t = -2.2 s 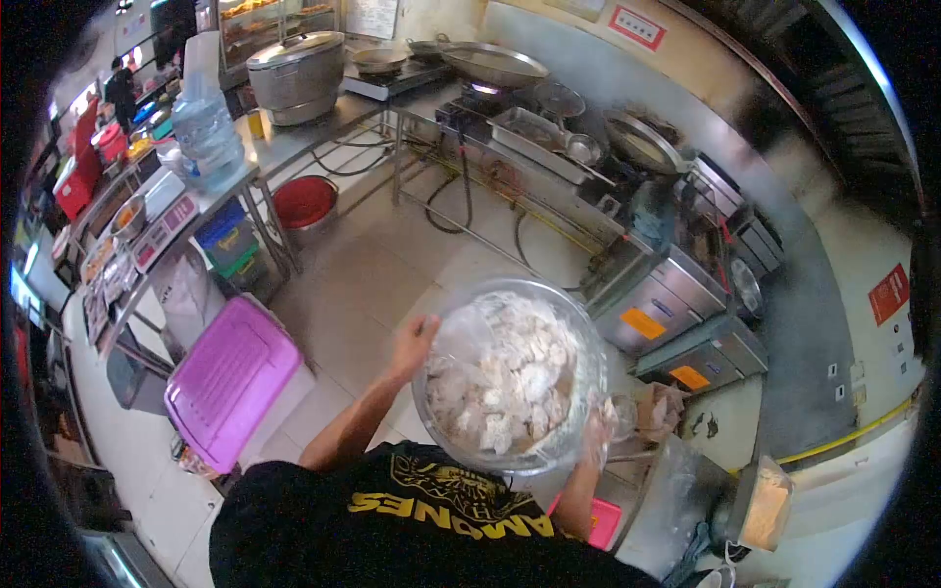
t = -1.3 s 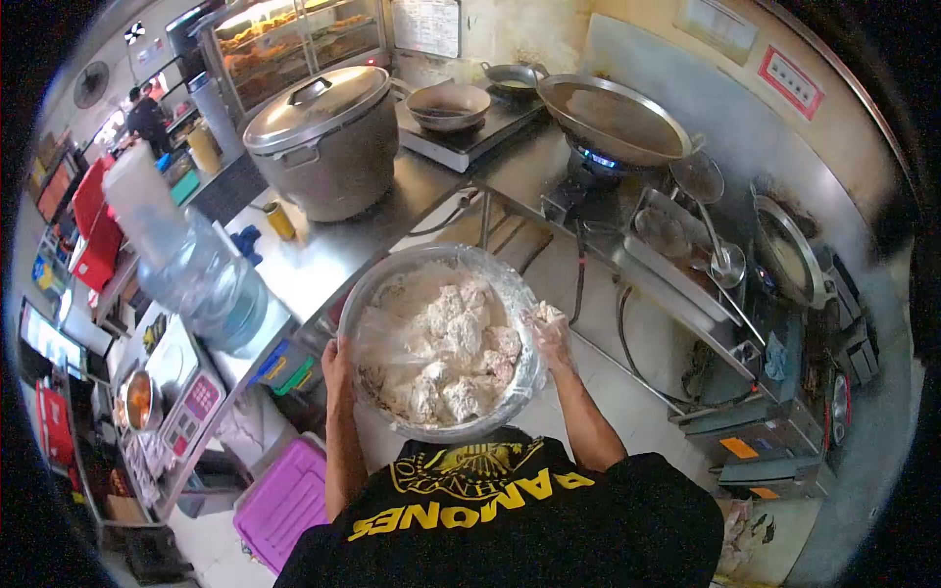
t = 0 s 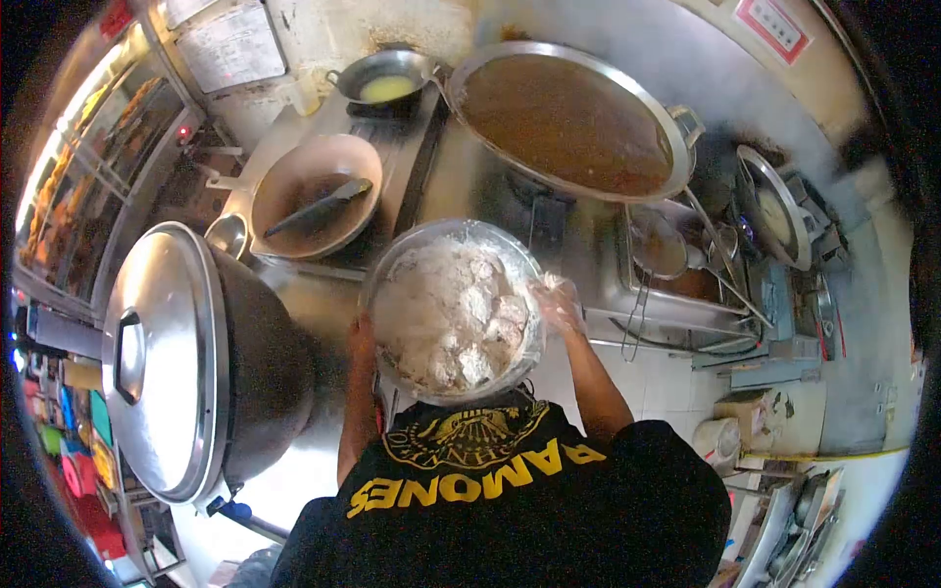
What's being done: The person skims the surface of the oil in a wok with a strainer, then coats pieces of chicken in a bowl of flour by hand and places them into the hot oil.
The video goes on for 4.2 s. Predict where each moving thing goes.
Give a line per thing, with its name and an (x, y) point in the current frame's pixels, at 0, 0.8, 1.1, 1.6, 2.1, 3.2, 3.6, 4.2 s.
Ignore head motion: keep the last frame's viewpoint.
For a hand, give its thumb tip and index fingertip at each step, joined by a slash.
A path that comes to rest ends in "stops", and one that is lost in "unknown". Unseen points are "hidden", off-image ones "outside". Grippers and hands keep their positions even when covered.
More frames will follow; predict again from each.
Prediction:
floured chicken piece: hidden (485, 309) (491, 298) (570, 163) (592, 170) hidden hidden hidden
floured chicken piece: hidden hidden hidden hidden hidden hidden (498, 308) (544, 227)
right hand: (544, 285)/(539, 288) (507, 316)/(510, 311) (490, 301)/(497, 293) (571, 162)/(584, 145) (594, 149)/(600, 141) (503, 349)/(506, 340) (511, 323)/(516, 316) (546, 245)/(540, 217)

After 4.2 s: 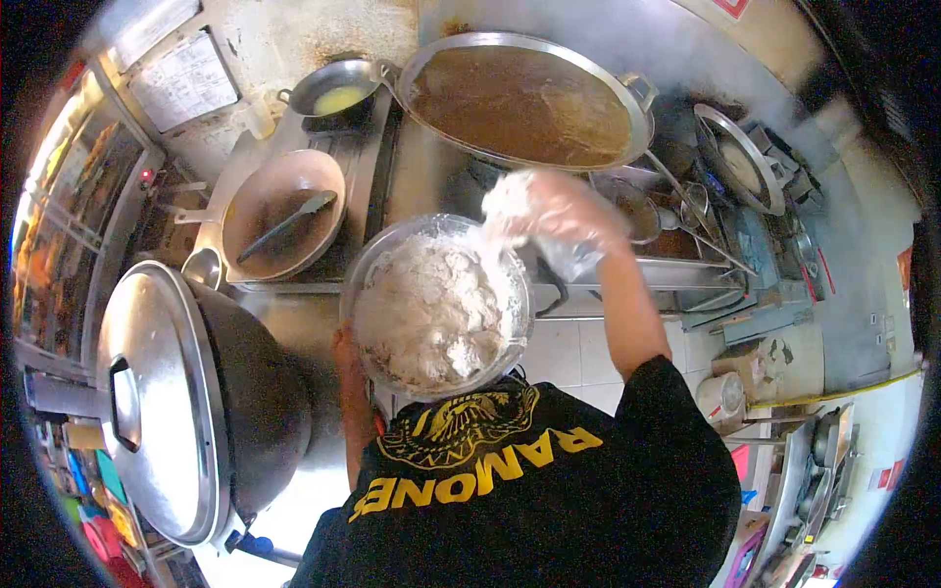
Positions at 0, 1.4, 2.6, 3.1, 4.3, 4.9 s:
floured chicken piece: hidden (452, 265) (447, 260) (456, 287) (457, 281) (457, 278)
right hand: (514, 226)/(504, 199) (463, 255)/(449, 257) (463, 272)/(463, 254) (466, 298)/(467, 276) (464, 289)/(475, 262) (470, 280)/(482, 262)

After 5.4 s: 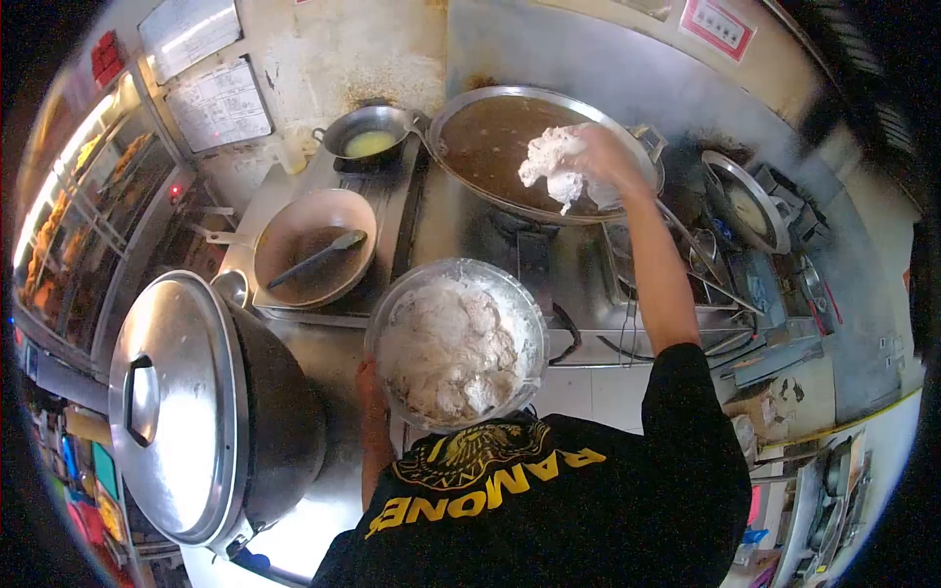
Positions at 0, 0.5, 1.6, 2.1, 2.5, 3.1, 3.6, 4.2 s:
floured chicken piece: (550, 157) (548, 188) hidden hidden hidden hidden hidden hidden
floured chicken piece: (500, 353) (500, 353) (500, 353) (500, 353) (499, 356) (490, 356) (489, 353) (487, 329)
right hand: (563, 167)/(569, 140) (562, 188)/(558, 171) (487, 320)/(486, 311) (512, 337)/(507, 335) (493, 357)/(502, 341) (493, 367)/(500, 342) (480, 358)/(485, 339) (498, 309)/(499, 308)

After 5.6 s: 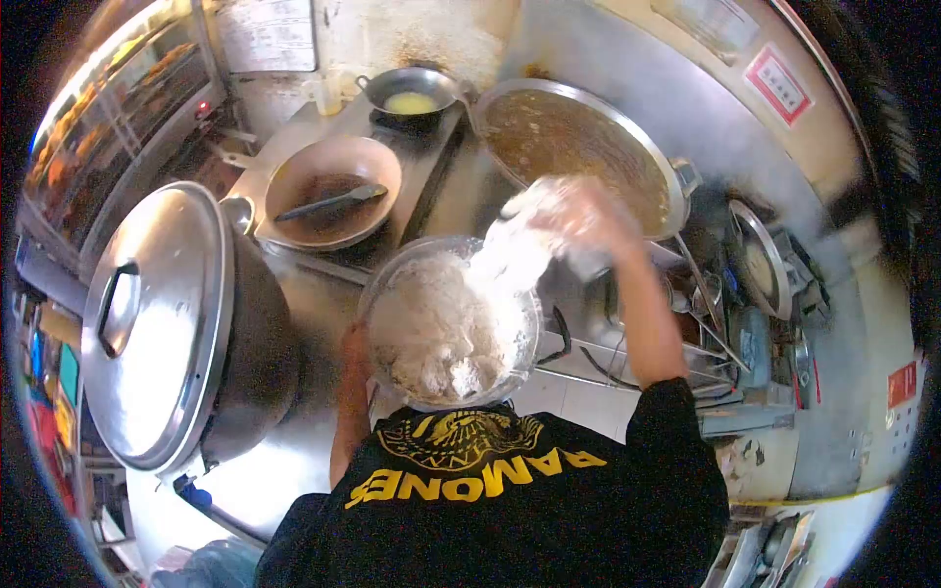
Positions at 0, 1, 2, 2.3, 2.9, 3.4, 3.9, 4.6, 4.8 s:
floured chicken piece: (526, 228) (551, 161) hidden hidden hidden hidden hidden hidden hidden
floured chicken piece: hidden hidden hidden hidden hidden (453, 297) (455, 277) (490, 316) (483, 313)
left hand: (363, 316)/(370, 321) (363, 317)/(374, 321) (406, 362)/(382, 336) (396, 351)/(382, 342) (370, 340)/(361, 328) (366, 322)/(365, 320) stops
right hand: (540, 226)/(532, 212) (556, 127)/(563, 126) (386, 290)/(393, 272) (383, 280)/(403, 272) (448, 279)/(450, 277) (447, 288)/(451, 287) (455, 294)/(458, 283) (489, 312)/(494, 312) (494, 312)/(500, 313)

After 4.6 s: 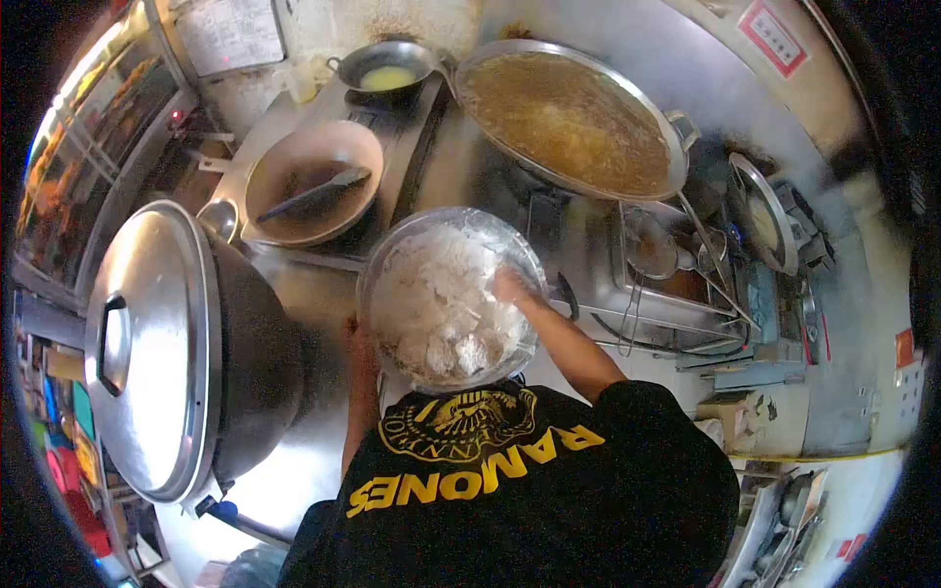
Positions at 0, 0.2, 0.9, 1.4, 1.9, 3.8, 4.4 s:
floured chicken piece: (491, 290) (484, 287) (486, 268) (627, 147) (657, 167) hidden hidden
floured chicken piece: (470, 353) (470, 353) (470, 353) (470, 353) (470, 353) (487, 323) (489, 280)
right hand: (490, 286)/(495, 285) (495, 285)/(501, 285) (506, 285)/(508, 272) (673, 139)/(671, 131) (666, 149)/(667, 145) (496, 341)/(500, 320) (505, 294)/(505, 279)

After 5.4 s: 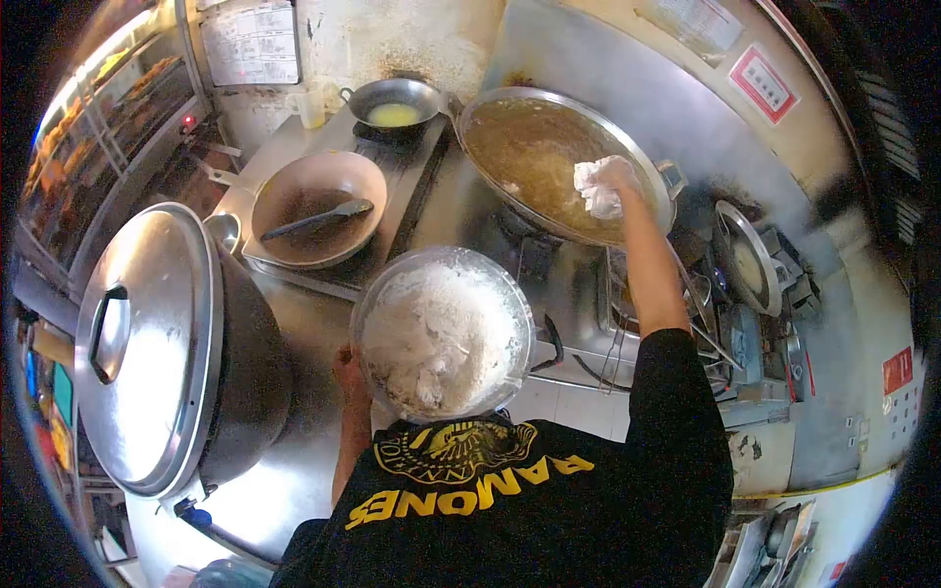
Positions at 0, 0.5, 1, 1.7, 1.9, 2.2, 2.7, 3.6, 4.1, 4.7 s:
floured chicken piece: hidden hidden hidden (451, 277) (464, 281) (449, 298) (432, 310) (470, 321) (519, 207) (580, 153)
right hand: (592, 179)/(605, 176) (597, 155)/(606, 160) (423, 318)/(426, 309) (445, 294)/(450, 286) (460, 291)/(475, 281) (445, 307)/(463, 294) (432, 333)/(448, 314) (478, 317)/(478, 316) (527, 217)/(523, 196) (578, 143)/(580, 143)

